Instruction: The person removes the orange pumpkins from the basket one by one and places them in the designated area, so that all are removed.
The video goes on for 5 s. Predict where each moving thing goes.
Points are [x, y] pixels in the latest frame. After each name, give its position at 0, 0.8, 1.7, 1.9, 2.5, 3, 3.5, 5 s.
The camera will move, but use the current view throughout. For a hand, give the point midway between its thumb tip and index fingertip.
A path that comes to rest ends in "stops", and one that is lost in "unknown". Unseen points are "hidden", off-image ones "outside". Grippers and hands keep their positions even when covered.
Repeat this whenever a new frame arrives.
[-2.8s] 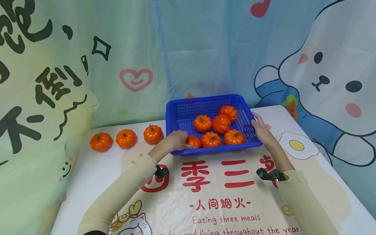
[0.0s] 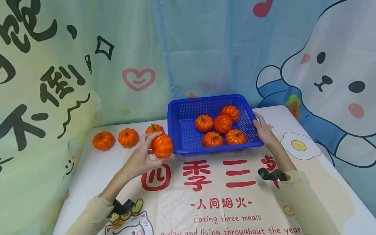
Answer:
small orange pumpkin: [162, 146] [154, 152] [156, 155] [156, 155] stops
left hand: [169, 145] [160, 153] [162, 157] [161, 158] [161, 156] [161, 156] [160, 152] [211, 122]

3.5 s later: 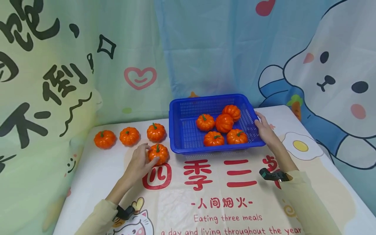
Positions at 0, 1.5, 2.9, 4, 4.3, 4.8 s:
left hand: [161, 151] [213, 121] [231, 119] [230, 120] [228, 118] [221, 116]

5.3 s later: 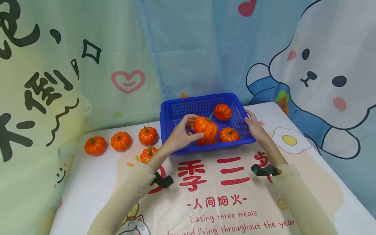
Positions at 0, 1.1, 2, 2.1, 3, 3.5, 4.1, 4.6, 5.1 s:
small orange pumpkin: [205, 130] [169, 168] [119, 165] stops
left hand: [205, 126] [167, 170] [122, 168] [121, 168] [123, 169] [120, 168] [129, 158] [154, 146] [171, 124]

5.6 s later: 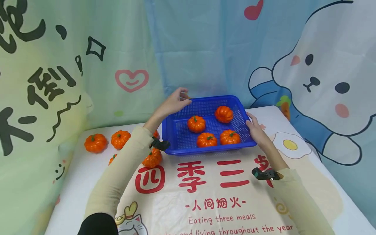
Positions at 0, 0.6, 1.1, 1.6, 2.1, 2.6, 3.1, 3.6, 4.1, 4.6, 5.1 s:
small orange pumpkin: [224, 114] [224, 114] [224, 114] [225, 116] [221, 119] [220, 119] [220, 121] [219, 121] [237, 124] [225, 138] [211, 159]
left hand: [194, 96] [211, 100] [226, 105] [231, 113] [227, 117] [226, 117] [226, 117] [225, 117] [240, 122] [228, 135] [214, 156]

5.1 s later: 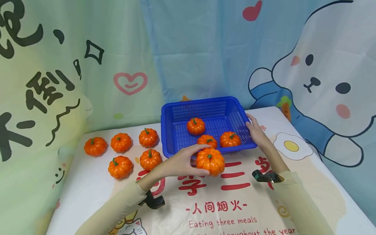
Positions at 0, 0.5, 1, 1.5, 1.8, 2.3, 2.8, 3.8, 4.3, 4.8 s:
small orange pumpkin: [210, 162] [179, 179] [149, 189] [93, 184] [87, 176] [90, 176] stops
left hand: [213, 158] [183, 174] [155, 183] [100, 180] [93, 172] [96, 173] [97, 174] [91, 158] [136, 138] [165, 101]

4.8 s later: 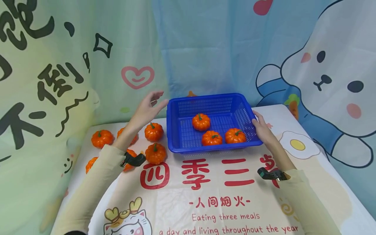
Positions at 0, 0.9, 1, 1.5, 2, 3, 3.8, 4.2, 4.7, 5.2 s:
small orange pumpkin: [201, 122] [201, 122] [201, 122] [202, 123] [202, 122] [203, 123] [203, 117] [208, 113] [174, 144] [158, 183]
left hand: [172, 96] [205, 103] [204, 108] [208, 118] [208, 119] [209, 120] [210, 114] [215, 111] [182, 141] [166, 179]

